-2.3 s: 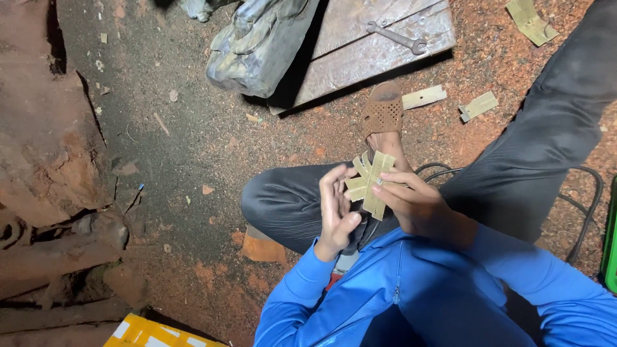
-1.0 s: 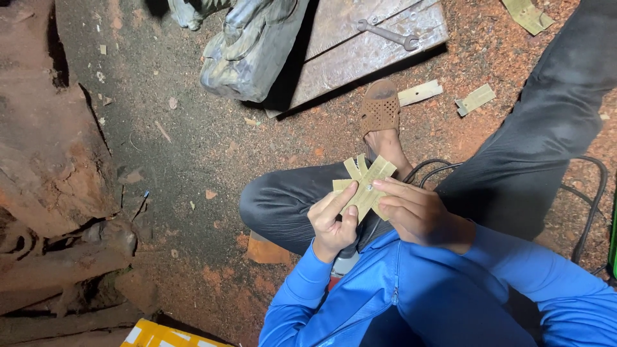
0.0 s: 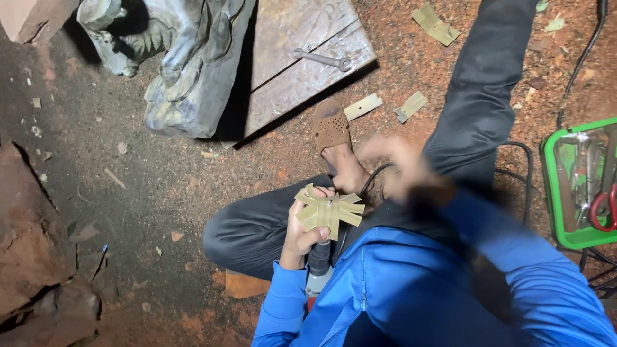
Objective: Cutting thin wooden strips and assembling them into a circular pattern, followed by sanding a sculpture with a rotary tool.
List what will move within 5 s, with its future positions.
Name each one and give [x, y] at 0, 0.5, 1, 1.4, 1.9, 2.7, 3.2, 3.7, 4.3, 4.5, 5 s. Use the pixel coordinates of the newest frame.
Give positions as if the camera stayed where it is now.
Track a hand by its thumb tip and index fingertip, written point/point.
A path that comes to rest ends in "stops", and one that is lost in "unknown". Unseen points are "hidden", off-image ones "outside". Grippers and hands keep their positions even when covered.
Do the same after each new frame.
fanned wheel of tan strips: [329, 210] [333, 199] [340, 201] [327, 204] [331, 191] [326, 195] [343, 200] [347, 206] [352, 201] [350, 200] [341, 200]
tan strip with hole: [411, 106] [406, 102] [375, 135] [328, 184] [333, 181] [342, 177] [320, 197] [300, 216] [324, 202] [324, 201] [325, 206]
left hand: [332, 232]/[326, 195] [328, 220]/[328, 185] [336, 222]/[328, 189] [340, 218]/[331, 182] [316, 208]/[323, 186] [333, 228]/[310, 158] [342, 219]/[321, 170] [348, 213]/[328, 172] [347, 218]/[327, 174] stops
right hand: [382, 172]/[368, 154] [417, 107]/[417, 100] [389, 175]/[351, 155] [362, 202]/[331, 204] [347, 205]/[335, 199] [347, 212]/[334, 203] [361, 174]/[342, 166] [328, 206]/[333, 198] [343, 184]/[351, 186] [341, 184]/[350, 188] [348, 194]/[347, 188]

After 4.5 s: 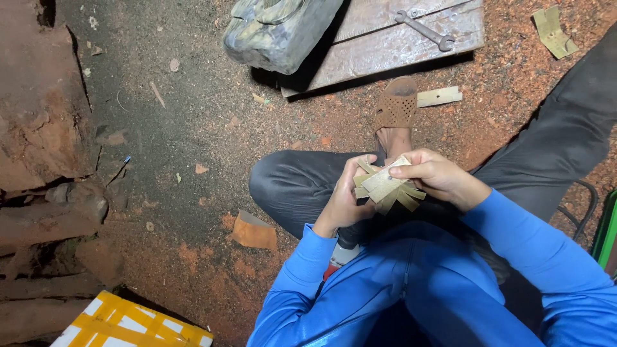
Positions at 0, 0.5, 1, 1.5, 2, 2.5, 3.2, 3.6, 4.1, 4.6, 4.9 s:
fanned wheel of tan strips: [391, 190] [383, 187] [379, 186] [374, 186] [380, 177] [382, 176] [394, 183] [393, 189] [391, 193] [382, 180] [383, 183]
red and grey rotary tool: [344, 252] [346, 251] [346, 250] [348, 245] [353, 234] [356, 231] [349, 248] [345, 251] [347, 251] [349, 245] [352, 244]
tan strip with hole: [554, 33] [554, 33] [554, 33] [554, 33] [539, 24] [563, 16] [423, 126] [395, 173] [394, 178] stops
left hand: [382, 207]/[373, 158] [385, 207]/[372, 155] [385, 211]/[369, 152] [381, 200]/[356, 137] [374, 188]/[360, 137] [377, 187]/[363, 134] [385, 198]/[369, 141] [384, 200]/[361, 144] [388, 204]/[362, 144] [400, 210]/[356, 149] [405, 219]/[355, 143]
right hand: [390, 171]/[398, 178] [395, 182]/[395, 177] [385, 193]/[389, 173] [379, 193]/[383, 172] [540, 57]/[545, 46] [571, 37]/[573, 12] [448, 134]/[428, 106] [409, 173]/[394, 161] [406, 180]/[391, 172] [403, 196]/[393, 180] [383, 192]/[392, 178]

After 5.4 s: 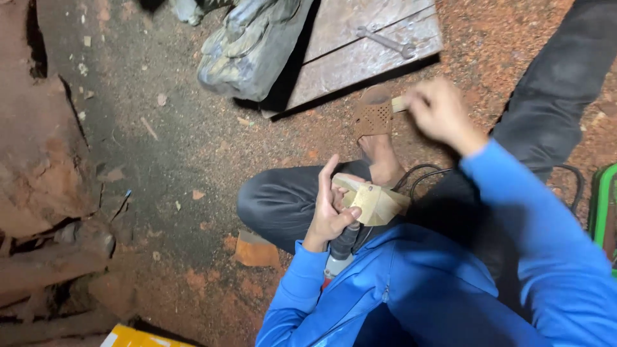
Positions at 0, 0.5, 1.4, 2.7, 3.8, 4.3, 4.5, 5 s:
fanned wheel of tan strips: [370, 200] [375, 197] [374, 200] [370, 195] [362, 186] [366, 188] stops
tan strip with hole: [400, 103] [414, 126] [372, 185] [372, 194] hidden hidden hidden hidden
left hand: [363, 211]/[334, 155] [357, 205]/[349, 155] [354, 199]/[353, 153] [374, 213]/[336, 152] [357, 199]/[343, 159] [369, 199]/[349, 160] [368, 197]/[348, 161] [372, 201]/[350, 164]
right hand: [404, 109]/[407, 103] [423, 126]/[418, 121] [377, 185]/[365, 174] [372, 196]/[377, 181] [434, 10]/[435, 4] [365, 173]/[362, 167] [362, 172]/[359, 166] [380, 174]/[374, 169]

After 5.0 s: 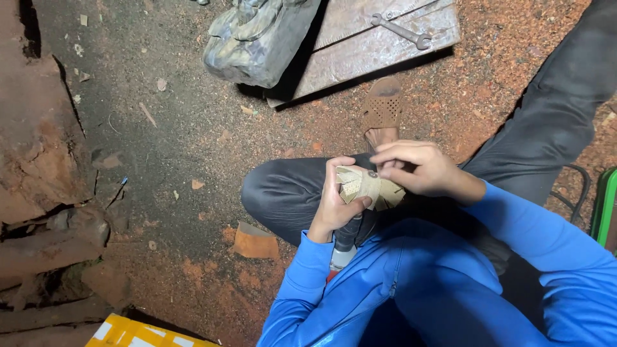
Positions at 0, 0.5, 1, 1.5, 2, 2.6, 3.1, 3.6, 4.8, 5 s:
fanned wheel of tan strips: [369, 188] [370, 189] [370, 187] [369, 188] [372, 188] [381, 195] [381, 196] [382, 198] [365, 191] [364, 191]
small metal nut: [430, 31] [430, 31] [430, 31] hidden hidden [372, 188] [367, 192] [362, 195] hidden hidden
left hand: [374, 201]/[353, 162] [374, 202]/[352, 165] [372, 202]/[352, 164] [365, 204]/[350, 165] [374, 200]/[355, 165] [378, 209]/[360, 172] [380, 209]/[360, 175] [381, 212]/[364, 175] [357, 203]/[353, 182] [368, 201]/[372, 220]
right hand: [383, 174]/[378, 168] [415, 178]/[422, 180] [426, 174]/[434, 174] [400, 20]/[399, 12] [388, 136]/[383, 134] [388, 183]/[383, 183] [375, 186]/[379, 179] [376, 187]/[378, 184] [369, 174]/[381, 184] [368, 176]/[378, 181]

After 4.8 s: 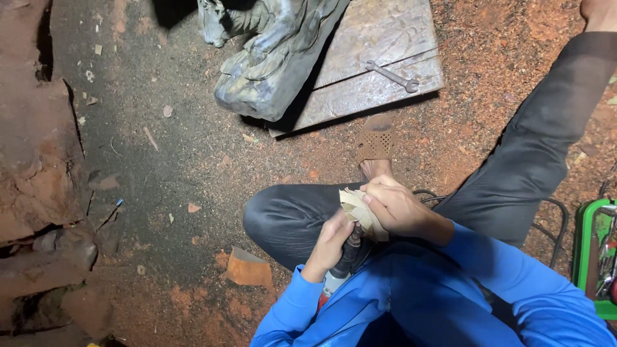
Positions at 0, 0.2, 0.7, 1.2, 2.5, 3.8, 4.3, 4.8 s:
fanned wheel of tan strips: [362, 212] [360, 213] [361, 213] [364, 218] [363, 216] [374, 218] [368, 211] [367, 215]
red and grey rotary tool: [337, 277] [334, 277] [329, 282] [328, 286] [332, 287] [328, 286] [335, 273] [334, 276]
steel wrench: [392, 76] [392, 76] [392, 76] [392, 76] [392, 76] [394, 84] [391, 184] [375, 197]
left hand: [355, 223]/[350, 203] [365, 222]/[368, 240] [366, 234]/[349, 242] [360, 240]/[352, 243] [373, 236]/[356, 235] [381, 234]/[360, 211] [371, 228]/[363, 201] [364, 237]/[366, 208]
right hand: [366, 197]/[377, 206] [365, 198]/[374, 204] [365, 197]/[367, 201] [365, 199]/[373, 208] [364, 195]/[365, 206] [412, 94]/[417, 84] [403, 188]/[392, 178] [382, 197]/[374, 193]

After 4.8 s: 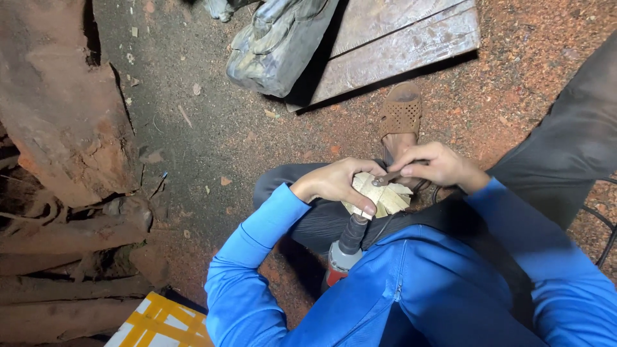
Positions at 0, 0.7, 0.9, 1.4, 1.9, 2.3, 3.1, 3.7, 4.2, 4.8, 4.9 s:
fanned wheel of tan strips: [382, 195] [390, 208] [388, 214] [383, 229] [383, 236] [380, 207] [390, 190] [381, 186] hidden hidden hidden
red and grey rotary tool: [344, 254] [338, 262] [337, 269] [328, 263] [343, 261] [347, 258] [343, 253] [347, 246] [344, 240] [343, 217] [342, 220]
steel wrench: [391, 176] [376, 215] [378, 201] [380, 184] [403, 207] [420, 189] [408, 179] [436, 171] hidden hidden hidden
left hand: [376, 218]/[382, 188] [384, 216]/[374, 194] [413, 187]/[419, 184] [391, 238]/[388, 213] [385, 251]/[376, 223] [388, 218]/[392, 197] [403, 203]/[379, 186] [408, 190]/[384, 177] [380, 164]/[383, 166] [337, 208]/[342, 203] [324, 217]/[330, 210]
right hand: [402, 175]/[394, 171] [397, 273]/[378, 259] [332, 232]/[335, 215] [375, 148]/[385, 157] [406, 205]/[393, 195] [421, 191]/[411, 175] [431, 191]/[406, 179] [421, 206]/[398, 189] [361, 201]/[363, 197] [347, 174]/[340, 159] [347, 171]/[336, 151]

